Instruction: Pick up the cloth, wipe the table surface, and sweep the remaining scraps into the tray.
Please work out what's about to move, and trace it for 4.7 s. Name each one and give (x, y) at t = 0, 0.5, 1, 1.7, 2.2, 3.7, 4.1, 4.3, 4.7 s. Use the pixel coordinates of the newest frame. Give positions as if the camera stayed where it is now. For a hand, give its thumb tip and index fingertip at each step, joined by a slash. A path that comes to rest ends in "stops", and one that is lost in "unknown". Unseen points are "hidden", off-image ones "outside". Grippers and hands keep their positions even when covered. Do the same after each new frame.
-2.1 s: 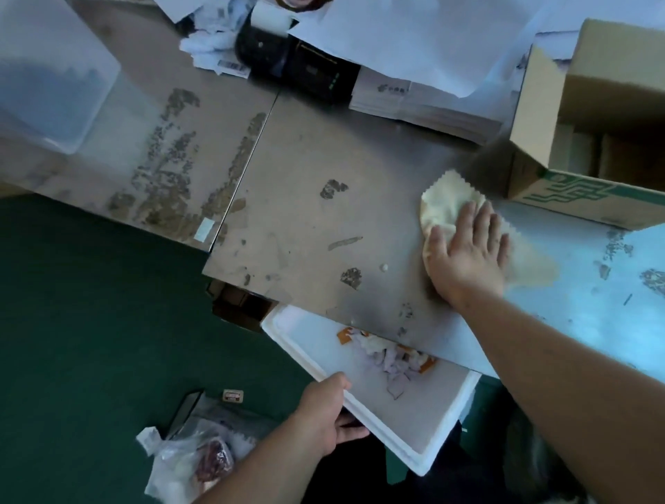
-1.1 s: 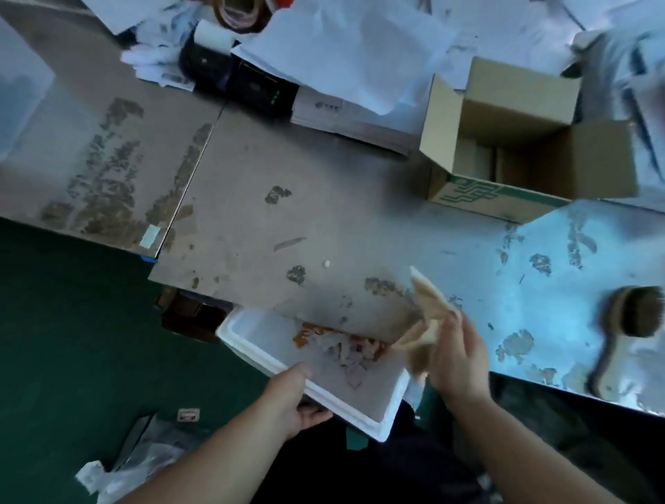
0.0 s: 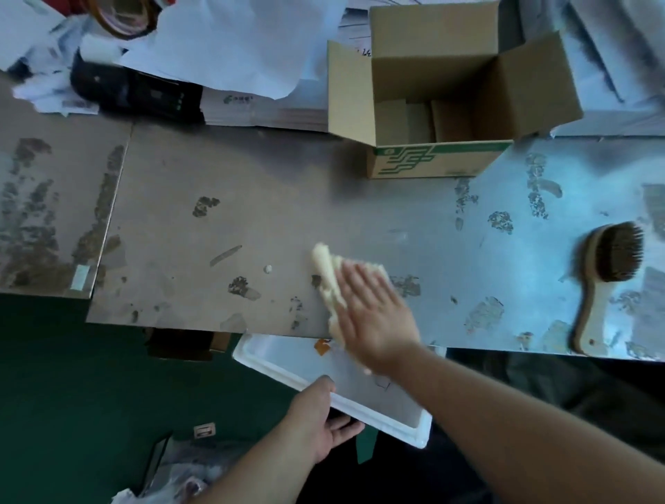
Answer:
pale yellow cloth: (338, 286) (541, 286) (429, 290) (311, 177) (226, 203) (450, 281) (458, 337) (449, 351) (352, 446)
white foam tray: (338, 376) (354, 375) (354, 382) (344, 380) (350, 372) (366, 372) (346, 373) (331, 379) (344, 375)
left hand: (341, 389)/(341, 397) (377, 389)/(372, 396) (383, 388)/(381, 395) (307, 389)/(315, 385) (278, 387)/(283, 381) (402, 399)/(402, 400) (419, 404)/(425, 401) (404, 420)/(418, 418) (359, 464)/(368, 464)
right hand: (343, 304)/(344, 269) (600, 250)/(581, 247) (429, 307)/(422, 273) (303, 178)/(319, 152) (221, 211)/(207, 187) (425, 320)/(406, 289) (444, 386)/(414, 364) (451, 423)/(422, 398) (373, 490)/(367, 480)

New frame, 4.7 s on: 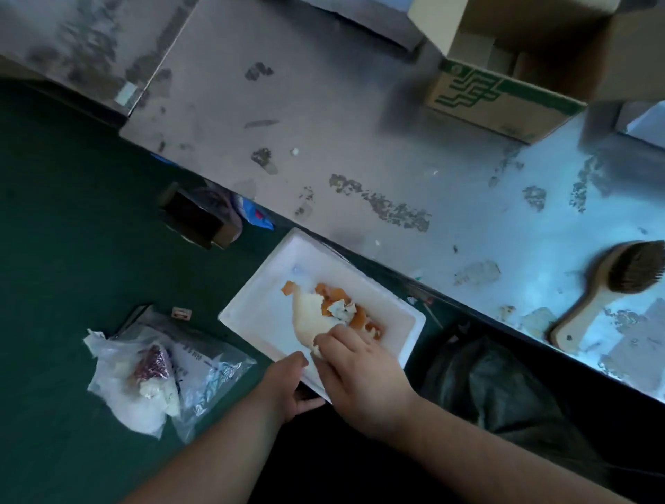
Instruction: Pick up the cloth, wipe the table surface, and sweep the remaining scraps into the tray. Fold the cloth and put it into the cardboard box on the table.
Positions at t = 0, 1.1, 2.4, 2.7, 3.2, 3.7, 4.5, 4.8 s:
pale yellow cloth: (314, 320) (310, 295) outside outside outside outside hidden hidden
white foam tray: (322, 312) (321, 284) stops
left hand: (309, 361)/(317, 365) (295, 330)/(302, 340) outside outside outside (574, 82)/(559, 83) unknown
right hand: (317, 358)/(315, 352) (319, 304)/(328, 307) outside outside outside outside unknown

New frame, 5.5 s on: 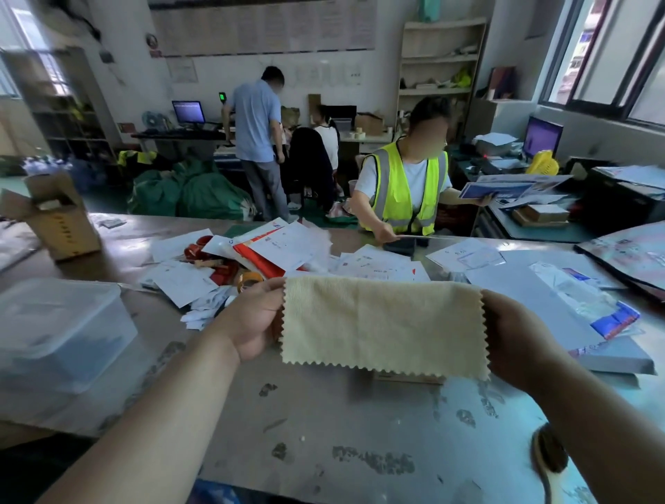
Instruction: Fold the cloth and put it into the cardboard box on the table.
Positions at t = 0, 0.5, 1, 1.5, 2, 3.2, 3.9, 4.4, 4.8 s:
pale yellow cloth: (382, 324) (378, 307) (393, 310) (405, 330) (409, 339) (401, 331) (408, 328) (394, 342) (399, 343)
left hand: (302, 291)/(312, 287) (311, 281)/(333, 282) (347, 290)/(358, 293) (404, 312)/(418, 315) (395, 312)/(387, 325) (389, 305)/(388, 310) (389, 346)/(392, 348) (393, 354)/(396, 357) (428, 358)/(435, 363)
right hand: (463, 298)/(446, 300) (452, 285)/(436, 294) (439, 289)/(426, 294) (415, 316)/(396, 320) (421, 321)/(424, 298) (410, 323)/(397, 330) (410, 324)/(406, 327) (398, 338)/(395, 343) (432, 332)/(427, 333)

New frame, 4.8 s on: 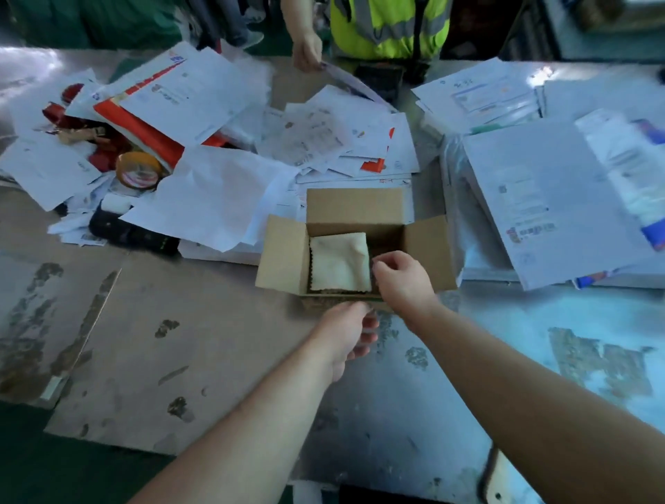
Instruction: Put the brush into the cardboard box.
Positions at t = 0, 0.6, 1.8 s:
wooden brush: (496, 478) (517, 435) (336, 243)
left hand: (367, 305)/(376, 311) (487, 443)/(493, 453) (336, 295)/(342, 294)
right hand: (379, 263)/(373, 262) (502, 446)/(524, 459) (354, 258)/(366, 261)

